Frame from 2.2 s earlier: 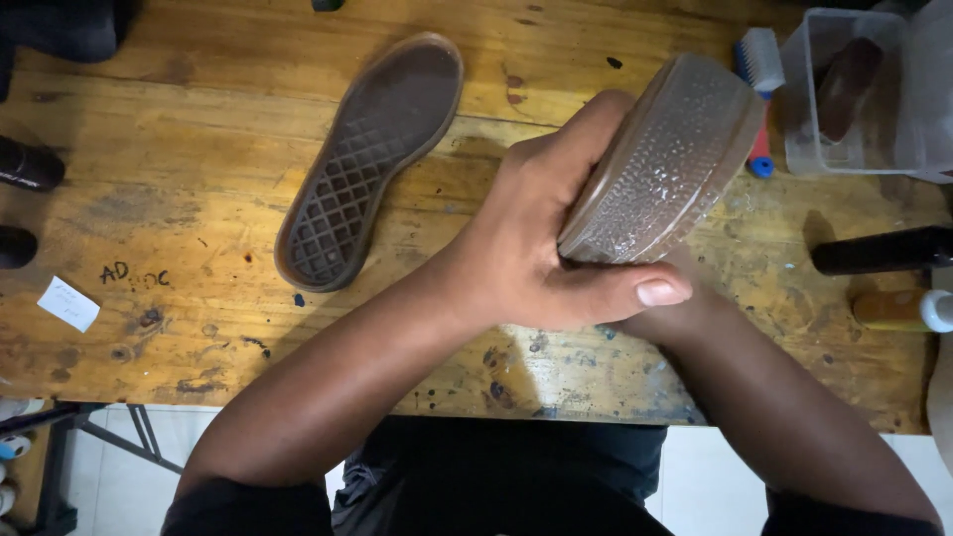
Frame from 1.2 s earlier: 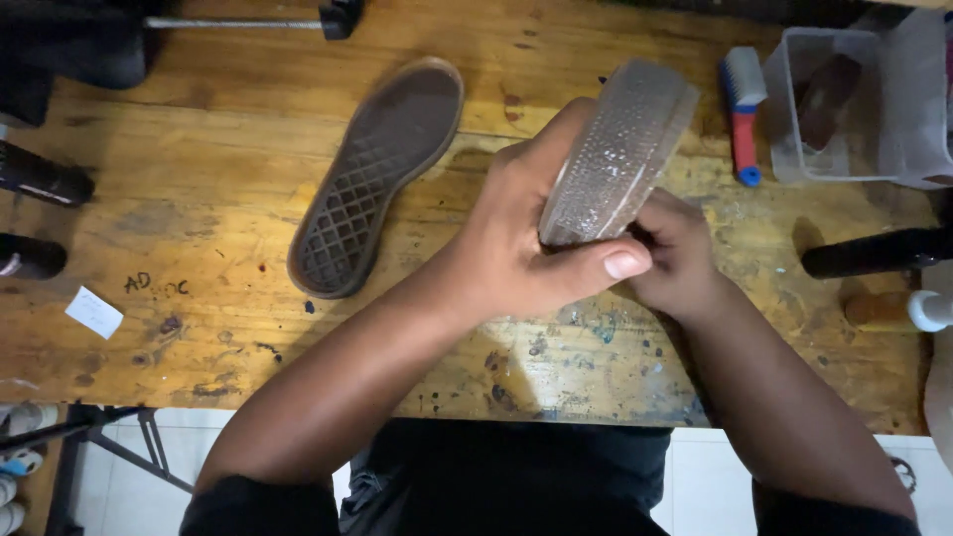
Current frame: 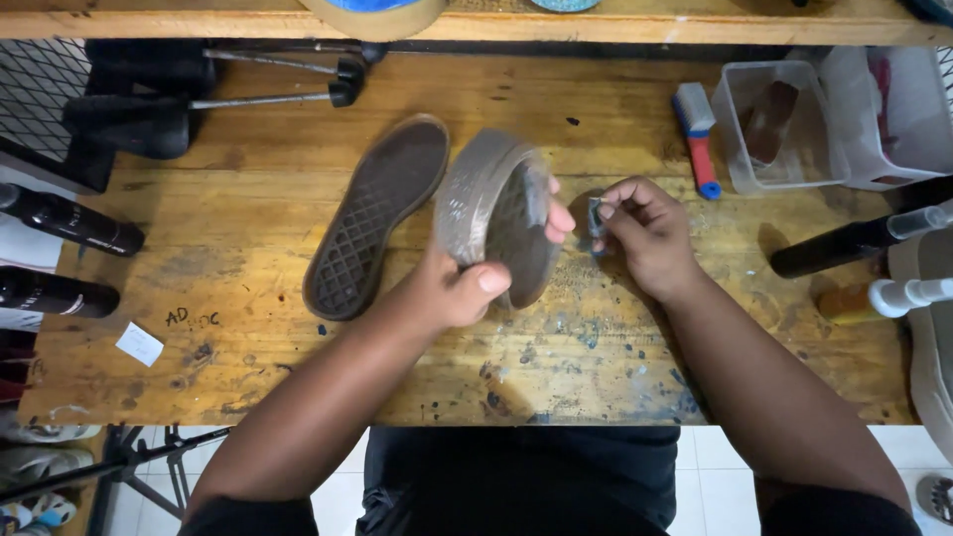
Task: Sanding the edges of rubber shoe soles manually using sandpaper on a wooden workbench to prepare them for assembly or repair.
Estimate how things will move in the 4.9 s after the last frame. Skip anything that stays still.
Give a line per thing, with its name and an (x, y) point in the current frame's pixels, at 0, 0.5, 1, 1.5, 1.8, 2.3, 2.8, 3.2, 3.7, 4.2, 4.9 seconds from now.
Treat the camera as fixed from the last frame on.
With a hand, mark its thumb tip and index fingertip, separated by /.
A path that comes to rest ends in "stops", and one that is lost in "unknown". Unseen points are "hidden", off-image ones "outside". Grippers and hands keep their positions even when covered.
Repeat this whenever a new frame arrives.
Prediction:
brown rubber shoe sole: (503, 216) (462, 299) (435, 233) (440, 209) (450, 211) (445, 219) (453, 247) (447, 254) (454, 264) (450, 257) (442, 243)
small folded piece of sandpaper: (597, 220) (587, 225) (583, 226) (590, 221) (583, 217) (570, 222) hidden hidden hidden hidden (553, 239)
left hand: (512, 277)/(551, 196) (457, 389)/(488, 252) (414, 301)/(447, 176) (423, 246)/(439, 145) (446, 256)/(434, 131) (430, 276)/(454, 165) (456, 321)/(476, 206) (451, 321)/(482, 214) (463, 323)/(491, 237) (459, 317)/(486, 228) (446, 297)/(463, 205)
right hand: (602, 208)/(604, 206) (595, 212)/(595, 210) (582, 218)/(581, 220) (592, 209)/(591, 209) (585, 212)/(584, 206) (580, 231)/(574, 220) (568, 229)/(566, 222) (570, 238)/(570, 227) (566, 255)/(560, 247) (553, 258)/(547, 253) (560, 244)/(548, 229)

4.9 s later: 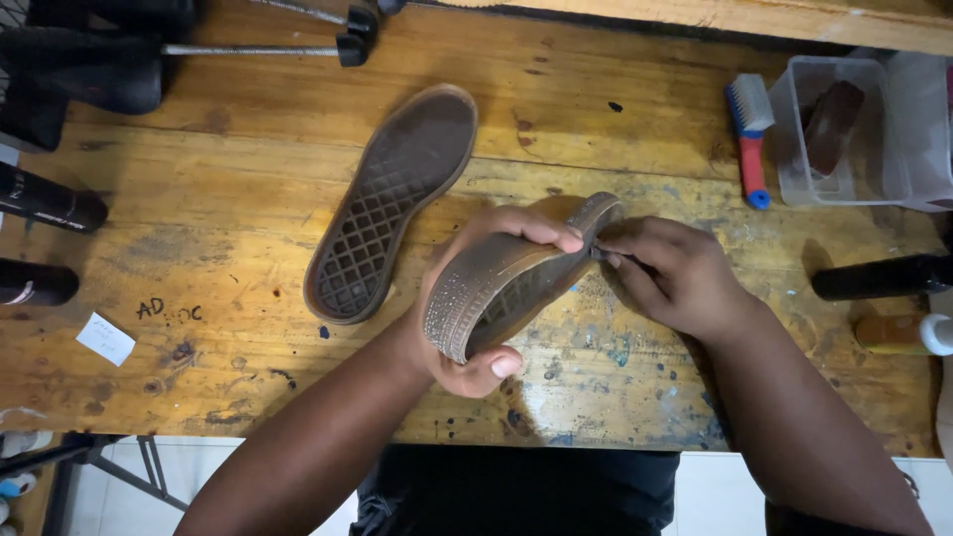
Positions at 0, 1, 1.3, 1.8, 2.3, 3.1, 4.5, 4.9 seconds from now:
brown rubber shoe sole: (514, 283) (532, 305) (533, 314) (551, 317) (559, 326) (560, 316) stops
left hand: (518, 354)/(542, 235) (543, 396)/(579, 276) (545, 407)/(583, 285) (552, 418)/(595, 299) (562, 434)/(601, 306) (563, 419)/(597, 300) (565, 401)/(596, 293) (569, 407)/(601, 296)
right hand: (609, 259)/(597, 241) (613, 261)/(609, 254) (613, 257)/(609, 252) (618, 258)/(613, 249) (621, 252)/(617, 250) (603, 269)/(606, 269) (615, 253)/(619, 256) (603, 269)/(605, 267)

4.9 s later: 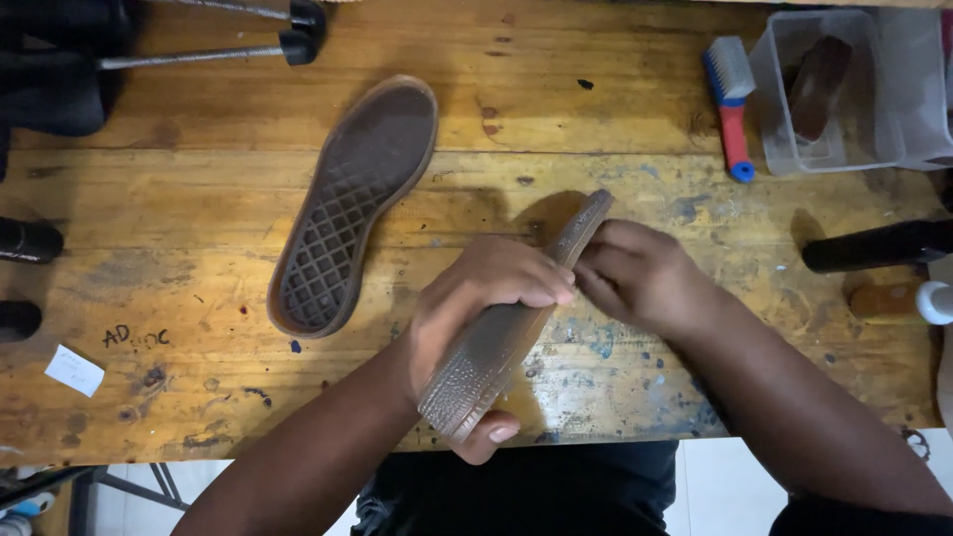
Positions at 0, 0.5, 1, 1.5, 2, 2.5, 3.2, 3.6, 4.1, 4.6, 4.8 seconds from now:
brown rubber shoe sole: (509, 323) (503, 317) (500, 313) (500, 309) (493, 309) (485, 300) (484, 303) stops
left hand: (518, 429)/(550, 305) (513, 415)/(544, 293) (513, 410)/(541, 289) (513, 406)/(539, 288) (504, 403)/(529, 280) (496, 389)/(520, 266) (500, 388)/(526, 275) (502, 394)/(528, 280) stops
right hand: (576, 261)/(578, 258) (579, 260)/(580, 256) (583, 252)/(586, 253) (589, 246)/(594, 247) (598, 238)/(606, 238) (597, 230)/(597, 225) (586, 249)/(576, 243) (584, 256)/(574, 256) (579, 263)/(574, 259) (578, 263)/(574, 253) (590, 249)/(585, 252)

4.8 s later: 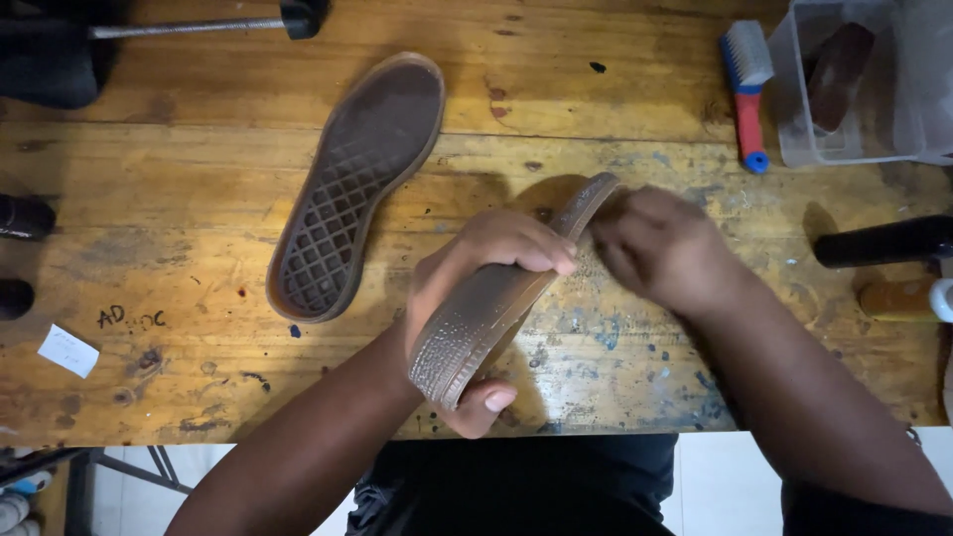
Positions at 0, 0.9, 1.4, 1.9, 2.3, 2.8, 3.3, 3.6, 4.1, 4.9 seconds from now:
brown rubber shoe sole: (503, 295) (509, 294) (509, 293) (513, 297) (510, 297) (512, 300) (520, 304) (518, 302) (516, 299) (512, 297)
left hand: (513, 387)/(548, 270) (515, 386)/(546, 268) (515, 384)/(546, 265) (517, 388)/(546, 268) (517, 391)/(550, 271) (520, 398)/(553, 271) (526, 402)/(558, 277) (524, 398)/(557, 277) (522, 396)/(558, 273) (518, 389)/(552, 271)
right hand: (599, 238)/(594, 242) (590, 250)/(589, 248) (590, 249)/(590, 251) (596, 251)/(595, 248) (593, 252)/(587, 251) (587, 258)/(584, 256) (594, 254)/(596, 255) stops

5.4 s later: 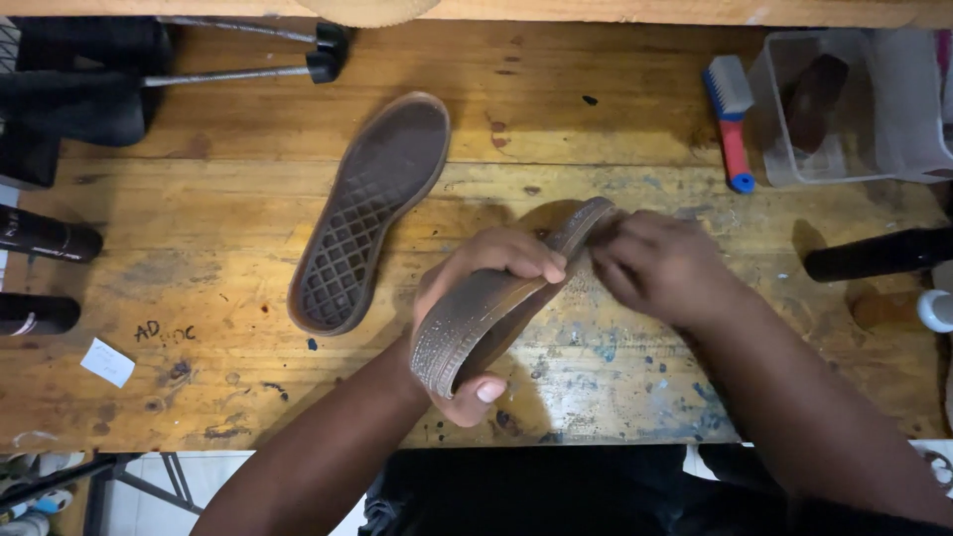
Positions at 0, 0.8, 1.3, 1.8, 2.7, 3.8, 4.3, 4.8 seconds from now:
brown rubber shoe sole: (500, 299) (501, 303) (512, 317) (538, 324) (517, 310) (527, 316) (543, 314) (531, 307)
left hand: (509, 381)/(533, 276) (509, 391)/(538, 279) (507, 409)/(545, 301) (532, 430)/(562, 318) (505, 413)/(538, 308) (519, 431)/(548, 310) (525, 436)/(564, 300) (509, 409)/(544, 298)

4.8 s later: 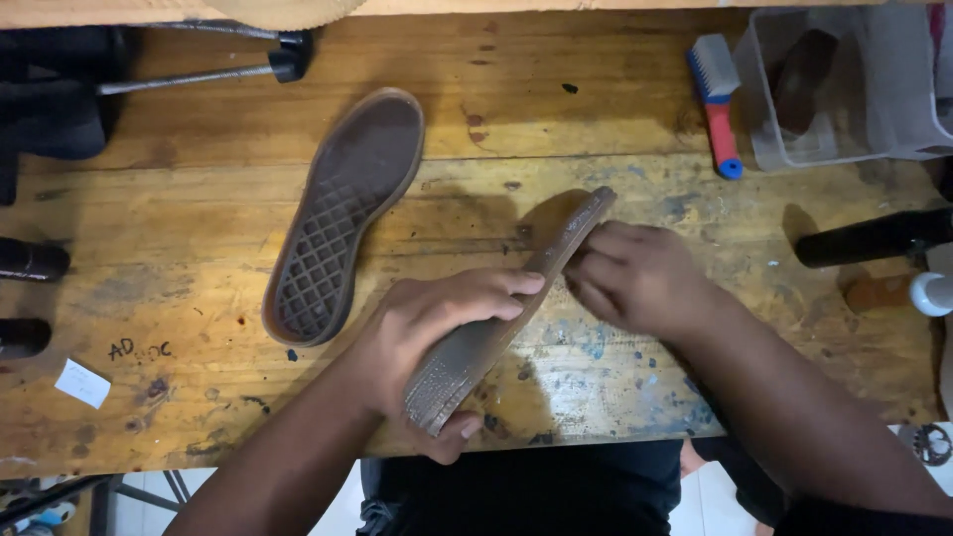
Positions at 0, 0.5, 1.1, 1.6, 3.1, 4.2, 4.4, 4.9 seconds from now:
left hand: (483, 427)/(516, 309) (481, 426)/(512, 304) (483, 429)/(512, 307) (483, 435)/(515, 311) (491, 436)/(521, 317) (498, 443)/(529, 317) stops
right hand: (580, 266)/(578, 267) (581, 263)/(575, 264) (580, 268)/(575, 268) (577, 265)/(571, 265) (589, 260)/(588, 264) (581, 265)/(576, 264) (582, 264)/(582, 264) (595, 254)/(597, 263)

